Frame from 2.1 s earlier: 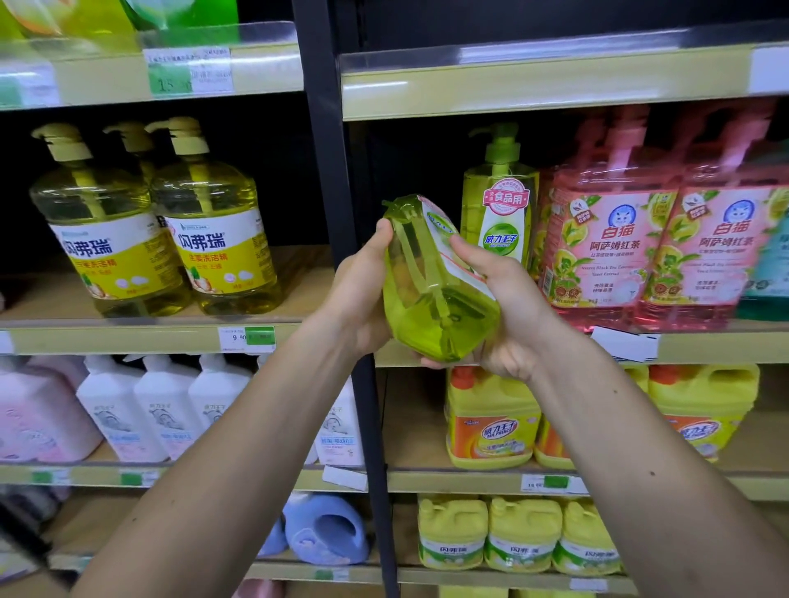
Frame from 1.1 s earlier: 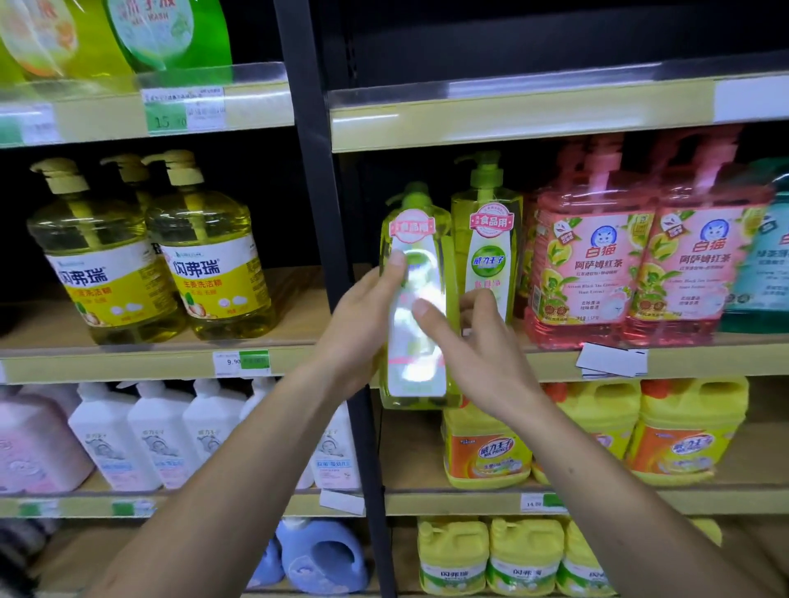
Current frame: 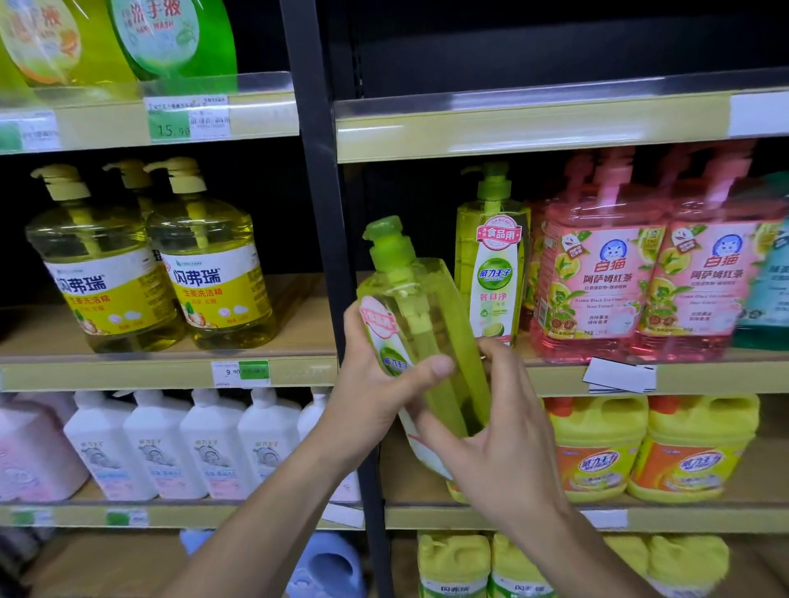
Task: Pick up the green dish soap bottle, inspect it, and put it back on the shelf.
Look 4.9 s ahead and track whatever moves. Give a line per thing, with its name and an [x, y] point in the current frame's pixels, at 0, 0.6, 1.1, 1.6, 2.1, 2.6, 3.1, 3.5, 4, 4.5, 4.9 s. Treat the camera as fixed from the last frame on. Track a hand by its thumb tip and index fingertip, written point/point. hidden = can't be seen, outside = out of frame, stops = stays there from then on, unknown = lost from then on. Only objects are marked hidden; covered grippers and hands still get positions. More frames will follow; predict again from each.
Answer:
green dish soap pump bottle: [423, 355] [415, 362] [422, 332] [404, 299] [396, 318] [421, 339] [426, 303] [409, 281] [411, 269] [408, 279] [409, 279]
left hand: [443, 361]/[399, 304] [405, 310]/[414, 299] [402, 249]/[438, 282] [389, 232]/[425, 245] [375, 266]/[423, 264] [432, 270]/[398, 252] [424, 256]/[392, 216] [408, 240]/[365, 206] [410, 253]/[370, 218] [402, 269]/[379, 233] [403, 266]/[380, 233]
right hand: [407, 404]/[463, 346] [428, 392]/[452, 341] [452, 285]/[447, 309] [434, 271]/[432, 284] [411, 354]/[440, 311] [410, 397]/[414, 327] [433, 313]/[428, 296] [483, 264]/[533, 217] [500, 244]/[505, 237] [500, 251]/[495, 248] [496, 269]/[488, 257]

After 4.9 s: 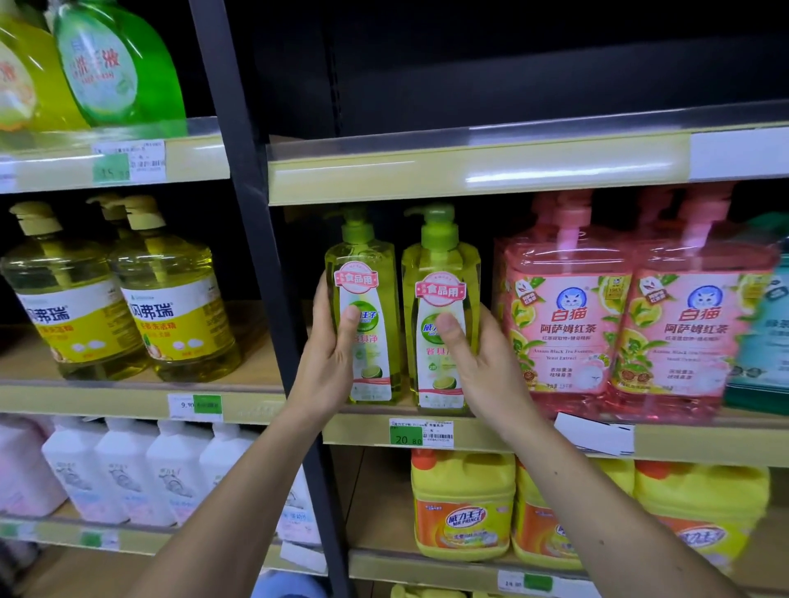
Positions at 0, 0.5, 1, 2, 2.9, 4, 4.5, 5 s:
green dish soap pump bottle: [441, 321] [414, 333] [419, 397] [638, 568] outside outside outside [484, 580]
left hand: [351, 305]/[334, 269] [353, 314]/[338, 270] [373, 395]/[360, 302] [626, 489]/[541, 380] outside/[645, 493] [542, 549]/[506, 411] [383, 378]/[434, 374] [381, 363]/[424, 360]
right hand: [442, 314]/[442, 298] [414, 355]/[442, 298] [453, 331]/[431, 346] [656, 465]/[544, 442] outside/[557, 491] outside/[585, 475] outside/[547, 570] outside/[541, 520]

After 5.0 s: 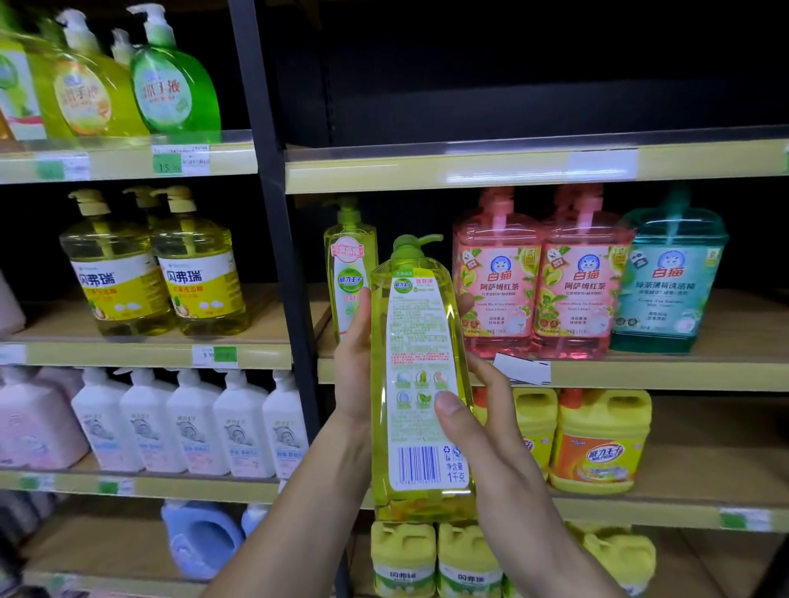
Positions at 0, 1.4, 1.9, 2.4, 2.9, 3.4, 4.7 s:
green dish soap pump bottle: [419, 386] [459, 417] [454, 413] [454, 375] [438, 362] [431, 363] [423, 362]
left hand: [365, 294]/[395, 307] [475, 461]/[455, 358] [453, 352]/[454, 358] [428, 304]/[461, 328] [425, 300]/[439, 330] [438, 309]/[413, 298] [400, 311]/[396, 283]
right hand: [445, 402]/[450, 355] [453, 479]/[449, 402] [474, 414]/[418, 397] [470, 335]/[415, 361] [468, 315]/[414, 338] [449, 322]/[441, 334] [434, 378]/[459, 317]

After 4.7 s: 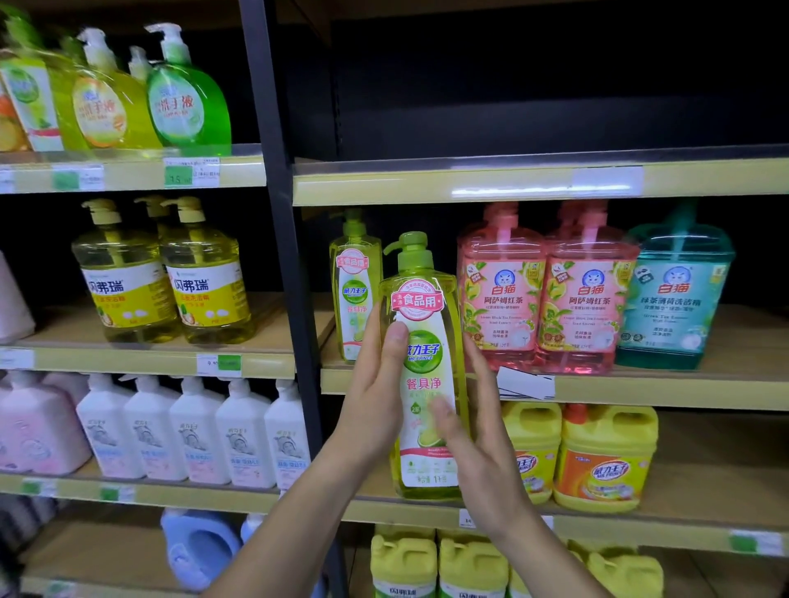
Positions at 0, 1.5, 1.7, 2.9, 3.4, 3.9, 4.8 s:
green dish soap pump bottle: [425, 376] [451, 402] [461, 408] [451, 374] [471, 348] [434, 281] [445, 269]
left hand: [403, 325]/[400, 296] [403, 323]/[431, 336] [406, 322]/[440, 344] [433, 302]/[452, 323] [457, 352]/[419, 303] [453, 314]/[387, 284] [434, 299]/[395, 275]
right hand: [437, 393]/[462, 331] [471, 364]/[419, 369] [468, 361]/[419, 375] [446, 322]/[473, 299] [469, 354]/[478, 316] [434, 315]/[459, 274] [438, 289]/[437, 260]

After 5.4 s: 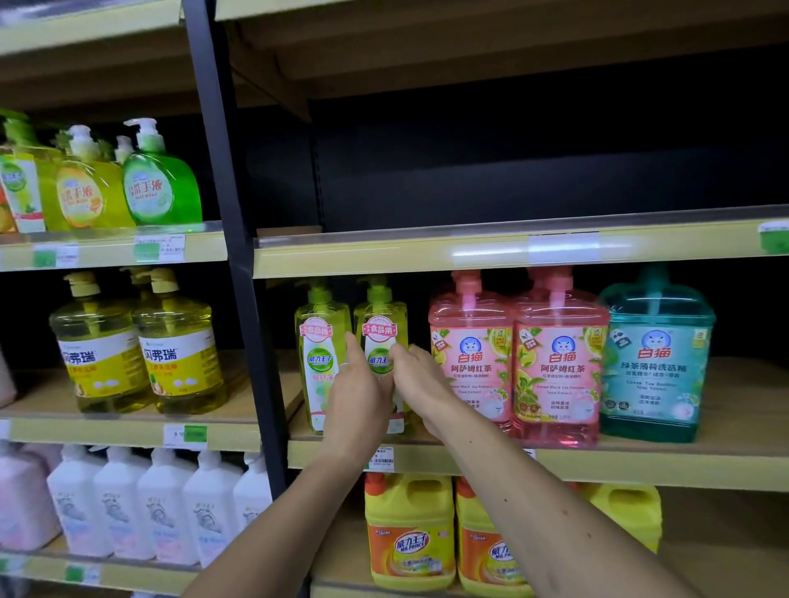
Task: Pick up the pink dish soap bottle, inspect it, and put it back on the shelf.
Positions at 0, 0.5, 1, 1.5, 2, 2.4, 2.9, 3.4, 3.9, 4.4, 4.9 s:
pink dish soap pump bottle: [471, 358] [471, 358] [471, 358] [471, 358] [475, 367] [468, 379] [471, 379] [471, 544] [469, 525] [469, 531] outside
left hand: [378, 375]/[350, 336] [411, 339]/[357, 300] [409, 333]/[359, 291] [484, 339]/[456, 297] [484, 355]/[455, 309] [474, 413]/[450, 338] [466, 301]/[445, 277] [452, 422]/[451, 420] [443, 426]/[434, 413] [464, 595]/[445, 499] outside/[432, 552]
right hand: [394, 347]/[397, 352] [475, 358]/[477, 330] [478, 357]/[501, 295] [491, 356]/[502, 295] [493, 360]/[507, 308] [483, 422]/[495, 341] [502, 324]/[486, 290] [475, 505]/[468, 460] [483, 496]/[464, 457] [477, 538]/[478, 464] outside/[459, 540]

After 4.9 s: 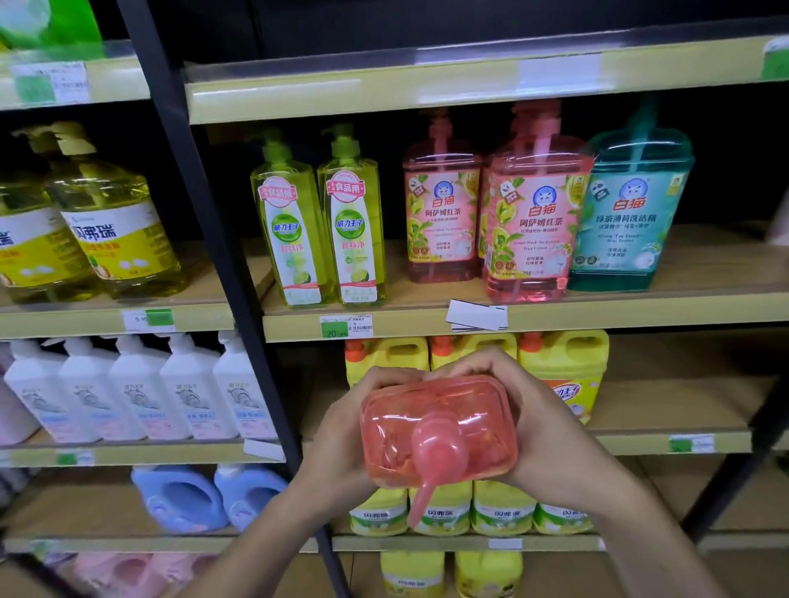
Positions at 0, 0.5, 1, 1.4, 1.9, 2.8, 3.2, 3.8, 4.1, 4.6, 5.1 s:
pink dish soap pump bottle: [438, 432] [443, 412] [463, 403] [468, 346] [464, 337] [493, 340] [485, 336] [473, 329] [463, 311] [471, 295] [441, 296]
left hand: [430, 454]/[418, 386] [444, 473]/[425, 389] [463, 380]/[454, 366] [459, 298]/[484, 309] [439, 289]/[460, 305] [521, 411]/[458, 312] [473, 377]/[423, 298] [445, 285]/[456, 280] [462, 250]/[469, 259] [462, 273]/[461, 277] [428, 290]/[434, 279]
right hand: [436, 458]/[445, 370] [450, 450]/[453, 348] [476, 357]/[466, 330] [474, 312]/[451, 319] [494, 308]/[450, 304] [479, 381]/[444, 365] unknown

